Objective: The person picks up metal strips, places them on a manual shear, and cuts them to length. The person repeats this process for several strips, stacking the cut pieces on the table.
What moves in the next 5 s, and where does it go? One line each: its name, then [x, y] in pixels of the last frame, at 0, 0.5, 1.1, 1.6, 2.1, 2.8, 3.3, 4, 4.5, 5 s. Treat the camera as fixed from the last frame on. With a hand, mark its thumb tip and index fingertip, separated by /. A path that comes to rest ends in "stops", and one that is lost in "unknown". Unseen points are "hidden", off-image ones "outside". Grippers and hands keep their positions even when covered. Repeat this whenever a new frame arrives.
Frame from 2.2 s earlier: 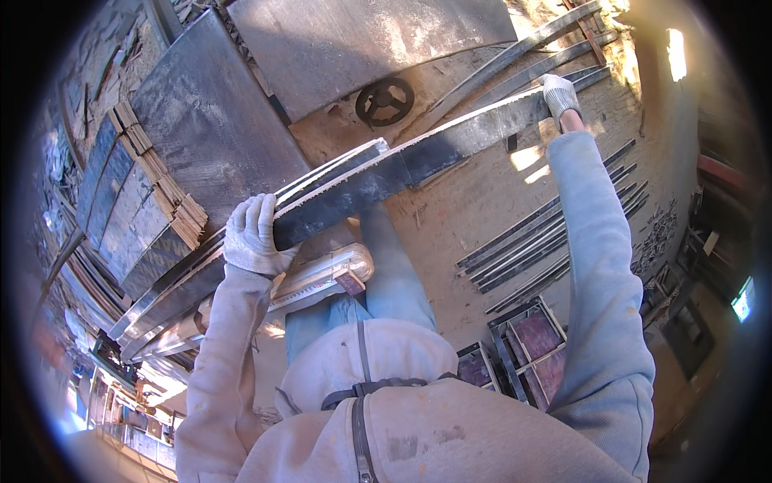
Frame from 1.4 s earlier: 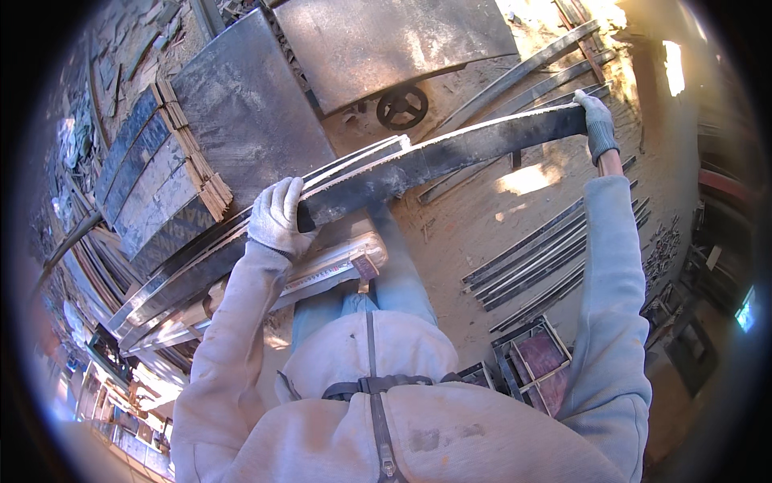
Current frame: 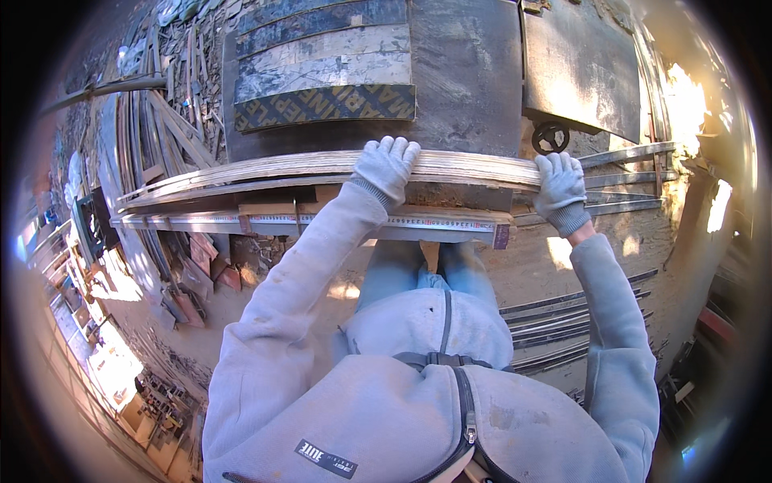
bundle of long black plywood strips: [332, 168] [303, 166] [269, 165] [265, 163] [332, 163] [339, 161] [328, 159] [334, 161] [339, 175] [352, 189]
sliding saw table with ruler fence: [386, 130] [386, 130] [386, 130] [386, 130] [386, 130] [386, 130] [453, 104] [444, 115] [441, 128] [445, 147]
left hand: [399, 179]/[414, 144] [386, 172]/[400, 148] [373, 171]/[366, 147] [366, 184]/[330, 162] [423, 183]/[428, 133] [409, 176]/[420, 145] [416, 172]/[422, 138] [418, 167]/[406, 134] [418, 175]/[409, 148] [422, 182]/[414, 157]
right hand: [537, 181]/[538, 161] [513, 186]/[510, 150] [508, 176]/[505, 143] [505, 177]/[508, 144] [481, 174]/[480, 152] [454, 169]/[455, 152] [458, 166]/[460, 149] [469, 160]/[471, 145] [465, 172]/[469, 158] [469, 183]/[473, 169]

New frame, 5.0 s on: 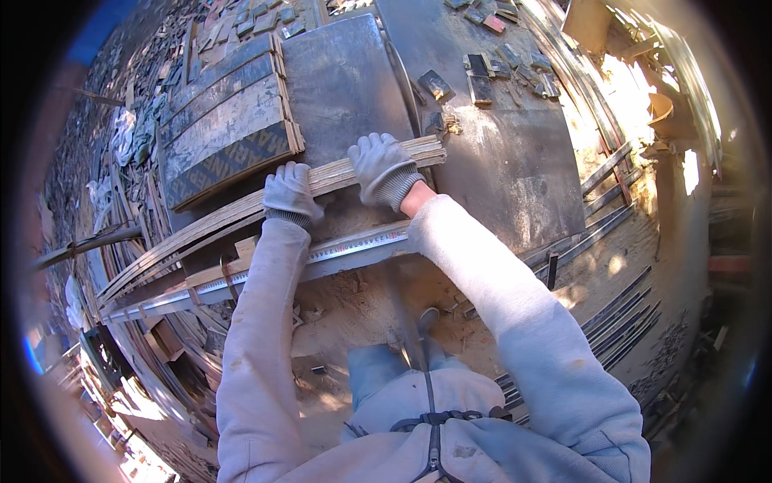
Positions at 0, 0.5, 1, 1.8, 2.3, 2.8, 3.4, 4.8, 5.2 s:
bundle of long black plywood strips: [247, 211] [254, 225] [259, 239] [268, 259] [269, 287] [282, 313] [214, 332] [346, 0] [412, 13]
sliding saw table with ruler fence: [314, 130] [320, 140] [321, 146] [328, 148] [347, 201] outside stops
left hand: [327, 200]/[305, 170] [333, 212]/[310, 183] [335, 224]/[313, 194] [338, 238]/[322, 209] [362, 276]/[345, 252] [297, 338]/[327, 303] [297, 425]/[324, 396] outside [295, 22]/[289, 23]
right hand: [365, 174]/[364, 158] [373, 192]/[369, 170] [376, 204]/[374, 185] [387, 223]/[382, 203] [410, 254]/[405, 238] [583, 267]/[593, 223] [525, 411]/[535, 381] outside outside/[575, 8]

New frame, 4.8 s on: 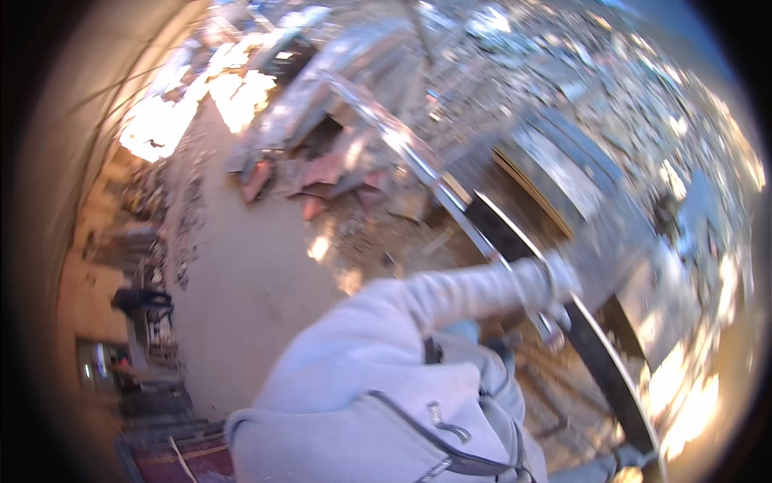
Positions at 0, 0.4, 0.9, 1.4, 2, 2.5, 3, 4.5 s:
bundle of long black plywood strips: [585, 332] [591, 369] [558, 371] [535, 382] [538, 395] [535, 399] [526, 404] [497, 413]
sliding saw table with ruler fence: [573, 248] [573, 248] [573, 248] [573, 248] [570, 298] [541, 316] [521, 312] [489, 336]
left hand: [560, 329]/[563, 303] [555, 310]/[562, 290] [531, 329]/[542, 309] [504, 322]/[521, 306] [499, 322]/[507, 311] [493, 321]/[499, 315] [487, 326]/[491, 320] [466, 346]/[468, 339]
right hand: [663, 439]/[661, 432] [645, 471]/[641, 459] [630, 467]/[625, 458] [598, 472]/[592, 466] [588, 471]/[586, 461] [582, 466]/[570, 458] [539, 440]/[555, 424] [513, 454]/[529, 444]

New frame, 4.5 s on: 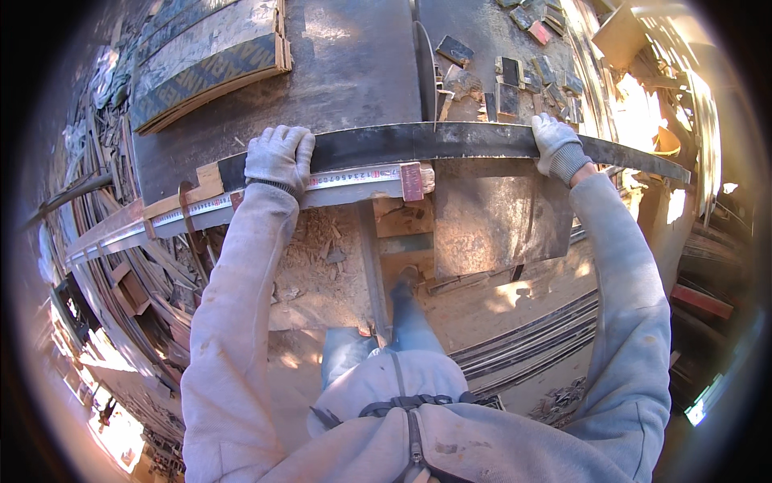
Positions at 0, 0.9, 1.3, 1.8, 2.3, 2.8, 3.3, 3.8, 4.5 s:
bundle of long black plywood strips: [458, 140] [464, 140] [468, 151] [472, 178] [473, 180] [473, 182] [471, 194] stops
sliding saw table with ruler fence: [299, 87] [303, 83] [303, 89] [306, 151] [311, 153] [310, 152] [311, 143] [312, 139] [309, 136]
left hand: [309, 139]/[304, 134] [308, 136]/[301, 134] [307, 134]/[297, 139] [358, 263]/[328, 191] [350, 277]/[319, 191] [340, 282]/[331, 202] [331, 270]/[335, 196] [335, 263]/[333, 191] [332, 258]/[333, 185]
right hand: [543, 157]/[538, 127] [520, 153]/[513, 123] [519, 158]/[511, 127] [516, 178]/[507, 148] [518, 180]/[508, 151] [519, 182]/[509, 153] [518, 198]/[510, 169] stops

